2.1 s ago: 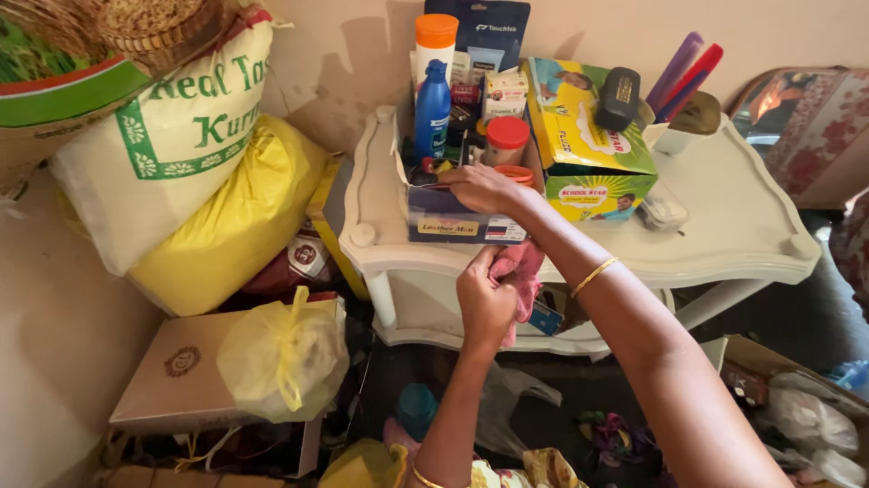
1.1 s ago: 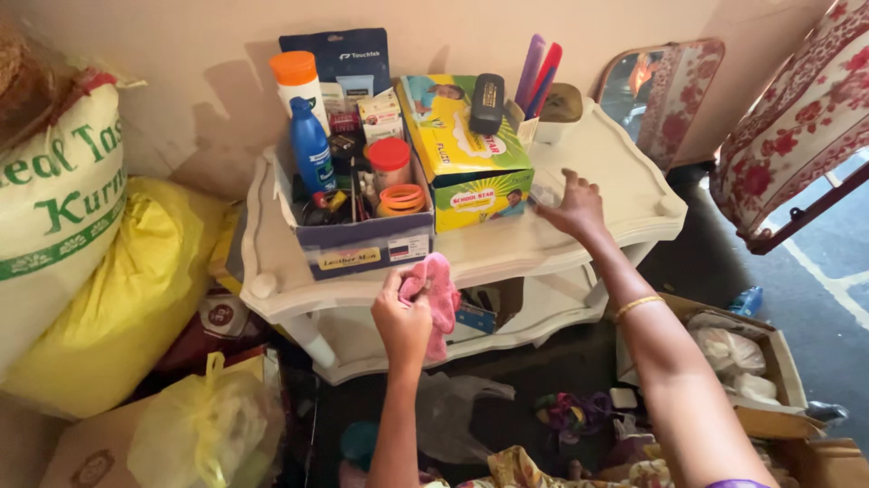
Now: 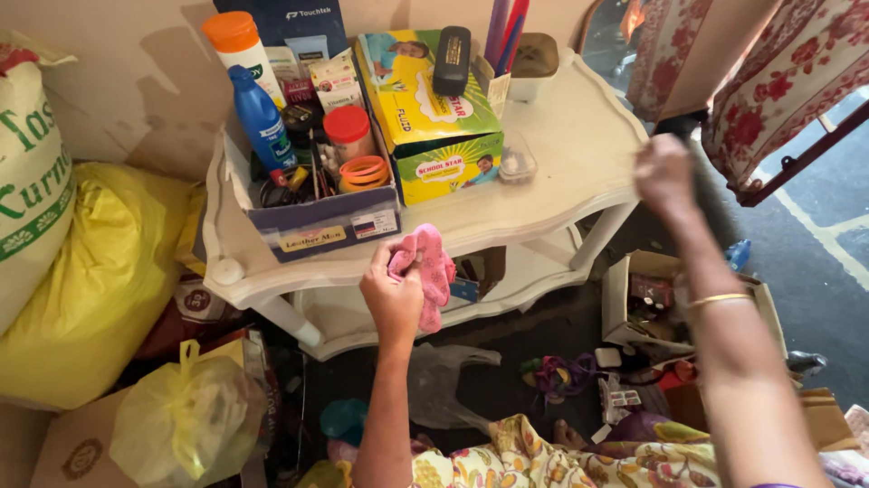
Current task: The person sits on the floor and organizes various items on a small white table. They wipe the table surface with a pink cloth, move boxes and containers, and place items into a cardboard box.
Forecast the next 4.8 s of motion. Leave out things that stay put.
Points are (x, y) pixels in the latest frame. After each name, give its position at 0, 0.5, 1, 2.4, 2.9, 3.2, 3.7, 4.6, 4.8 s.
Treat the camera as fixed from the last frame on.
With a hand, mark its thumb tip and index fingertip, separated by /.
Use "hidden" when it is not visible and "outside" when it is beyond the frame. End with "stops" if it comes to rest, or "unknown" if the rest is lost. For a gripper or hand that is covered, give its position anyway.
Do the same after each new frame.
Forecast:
pink cloth: (426, 271) (502, 276) (616, 171) (577, 105) (635, 119) (576, 177) (564, 160) (503, 169) (503, 169)
stack of orange and colored bangles: (363, 172) (363, 172) (363, 172) (363, 172) (363, 172) (363, 172) (363, 172) (338, 178) (345, 178)
left hand: (416, 255)/(407, 243) (462, 249)/(459, 250) (501, 254)/(486, 235) (454, 255)/(462, 233) (471, 272)/(466, 231) (465, 272)/(454, 241) (403, 219)/(370, 186) (343, 244)/(341, 200) (344, 241)/(343, 199)
right hand: (647, 155)/(645, 157) (602, 228)/(612, 186) (606, 163)/(610, 147) (573, 124)/(563, 106) (627, 148)/(634, 144) (588, 187)/(575, 177) (563, 152)/(564, 139) (357, 191)/(353, 182) (371, 186)/(362, 174)

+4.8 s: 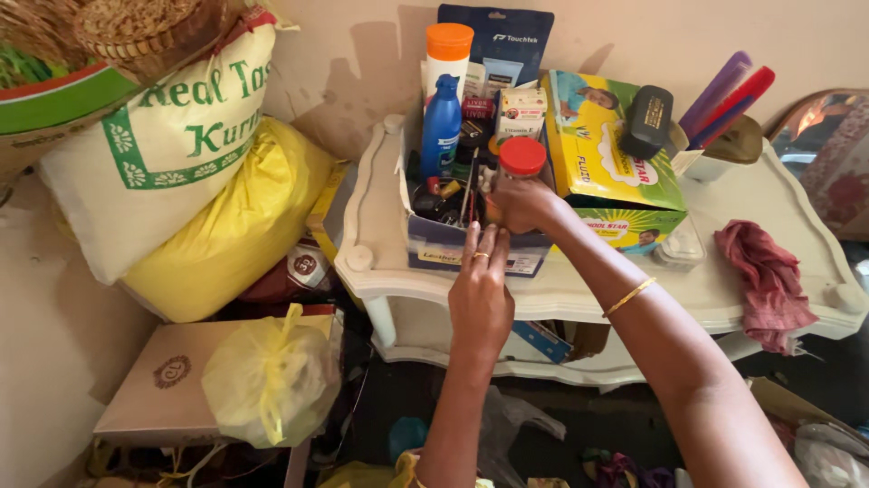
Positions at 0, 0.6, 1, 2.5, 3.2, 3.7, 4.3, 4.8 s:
stack of orange and colored bangles: (492, 207) (512, 186) (537, 160) (527, 212) (527, 212) (527, 212) (527, 212) hidden
small clear plastic container: (680, 245) (680, 245) (680, 245) (680, 245) (668, 242) (730, 172) (524, 193) (523, 202)
left hand: (489, 274)/(503, 233) (495, 270)/(503, 230) (498, 271)/(505, 231) (498, 273)/(504, 228) (503, 274)/(503, 228) (508, 274)/(507, 229) (508, 271)/(506, 228) (501, 272)/(507, 230)
right hand: (509, 222)/(503, 206) (511, 208)/(524, 195) (532, 176)/(551, 166) (612, 180)/(614, 171) (652, 256)/(686, 227) (713, 203)/(761, 184) (523, 220)/(547, 194) (535, 247)/(529, 229)

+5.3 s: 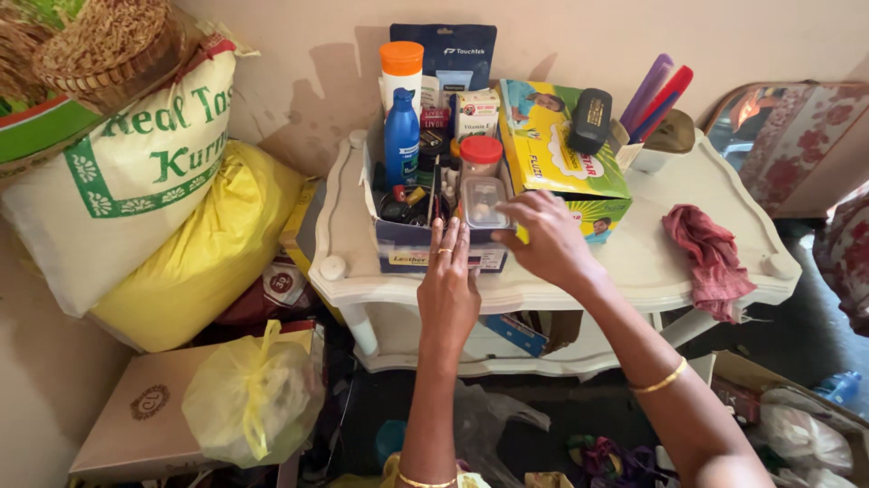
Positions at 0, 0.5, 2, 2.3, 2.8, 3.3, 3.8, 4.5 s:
pink cloth: (707, 259) (707, 259) (704, 265) (817, 284) outside (844, 345) (679, 336) (817, 357)
left hand: (473, 268)/(465, 223) (514, 285)/(523, 255) (550, 332)/(554, 317) (559, 338)/(563, 319) (670, 354)/(678, 306) (645, 354)/(652, 327) (567, 359)/(579, 331) (629, 367)/(647, 348)
right hand: (498, 236)/(500, 209) (707, 231)/(719, 220) (713, 284)/(689, 259) (803, 285)/(802, 270) (669, 353)/(658, 319) (828, 439)/(824, 434) (848, 469)/(840, 438) outside

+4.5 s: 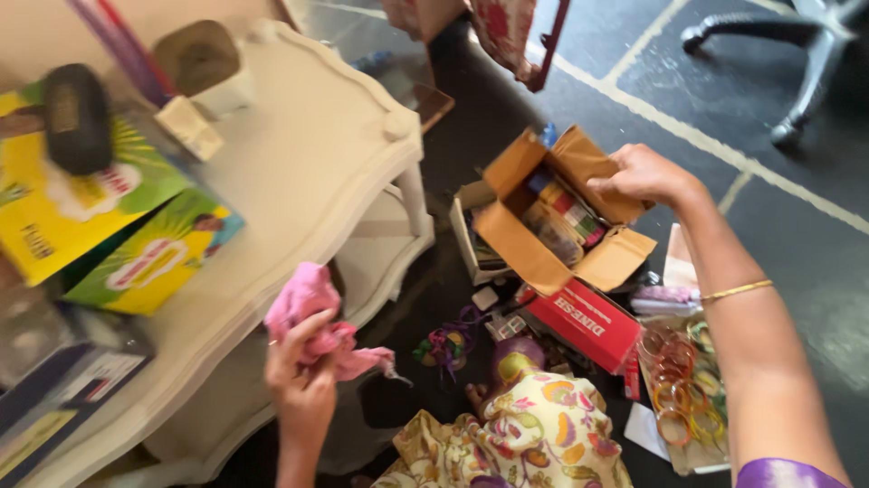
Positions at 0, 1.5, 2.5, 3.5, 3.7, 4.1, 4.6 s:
pink cloth: (315, 323) (289, 314) (282, 307) (373, 328) (442, 347) (498, 387) (467, 399)
small brown cardboard box: (563, 214) (258, 179) (246, 177) (324, 205) (418, 230) (497, 278) (455, 297)
white printed paper packet: hidden hidden (464, 301) (543, 226) (615, 216) (680, 252) (596, 279)
left hand: (333, 342)/(327, 318) (296, 258)/(245, 228) (295, 259)/(239, 226) (339, 294)/(335, 284) (413, 304)/(406, 298) (475, 340)/(475, 332) (443, 361)/(444, 354)
right hand: (594, 186)/(607, 183) (486, 308)/(490, 289) (480, 293)/(471, 283) (551, 158)/(565, 127) (600, 155)/(598, 141) (639, 183)/(624, 184) (592, 236)/(587, 238)

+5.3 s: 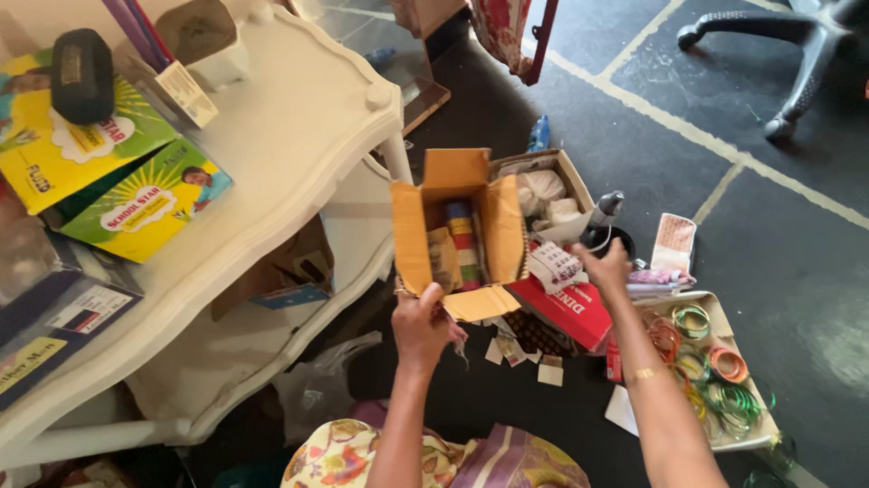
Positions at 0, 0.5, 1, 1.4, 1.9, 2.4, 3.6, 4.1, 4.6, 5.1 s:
pink cloth: (455, 335) (480, 317) (480, 324) (438, 307) (431, 329) (454, 337) (420, 337) (411, 335) (421, 337) (445, 347)
small brown cardboard box: (459, 237) (495, 225) (493, 228) (504, 225) (466, 251) (463, 244) (385, 242) (379, 241) (398, 234) (449, 240)
purple pill blister strip: hidden hidden hidden hidden hidden hidden hidden hidden (553, 259) (544, 236)
small yellow pill blister strip: hidden hidden hidden hidden hidden hidden hidden hidden (583, 245) (588, 222)
left hand: (437, 309)/(438, 296) (471, 302)/(475, 287) (471, 305)/(472, 289) (417, 276)/(397, 266) (445, 264)/(413, 244) (443, 272)/(448, 255) (370, 263)/(365, 255) (364, 261)/(354, 253) (382, 255)/(368, 259) (437, 254)/(409, 270)
right hand: (576, 244)/(600, 231) (543, 256)/(532, 203) (517, 238)/(535, 228) (547, 229)/(557, 243) (523, 240)/(510, 235) (511, 216)/(503, 207) (500, 380)/(490, 331) (491, 324)/(499, 308) (563, 250)/(569, 235) (561, 219)/(565, 203)

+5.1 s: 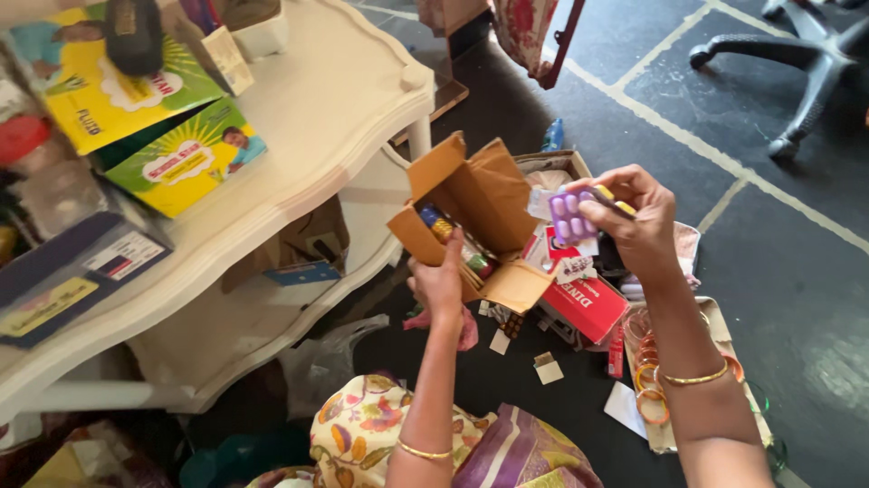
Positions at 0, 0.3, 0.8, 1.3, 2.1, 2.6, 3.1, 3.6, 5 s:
pink cloth: (462, 327) (460, 329) (461, 326) (462, 326) (455, 327) (460, 327) (460, 325) (459, 323) (436, 313)
small brown cardboard box: (471, 224) (472, 226) (470, 224) (471, 224) (456, 223) (460, 222) (461, 221) (458, 222) (416, 218)
purple pill blister strip: (570, 216) (499, 208) hidden hidden hidden hidden hidden hidden hidden
small yellow pill blister strip: (614, 203) (514, 207) (518, 178) (515, 183) (485, 185) (498, 187) (492, 187) (471, 211) hidden
left hand: (460, 235)/(429, 252) (459, 235)/(431, 250) (454, 233)/(430, 247) (454, 231)/(426, 248) (435, 232)/(424, 242) (439, 233)/(425, 245) (439, 230)/(424, 247) (437, 230)/(424, 246) (393, 236)/(386, 234)
right hand: (587, 200)/(593, 185) (501, 207)/(496, 188) (504, 183)/(501, 182) (527, 193)/(502, 176) (484, 195)/(483, 174) (524, 185)/(485, 169) (512, 182)/(487, 165) (483, 199)/(482, 180) (506, 322)/(501, 299)

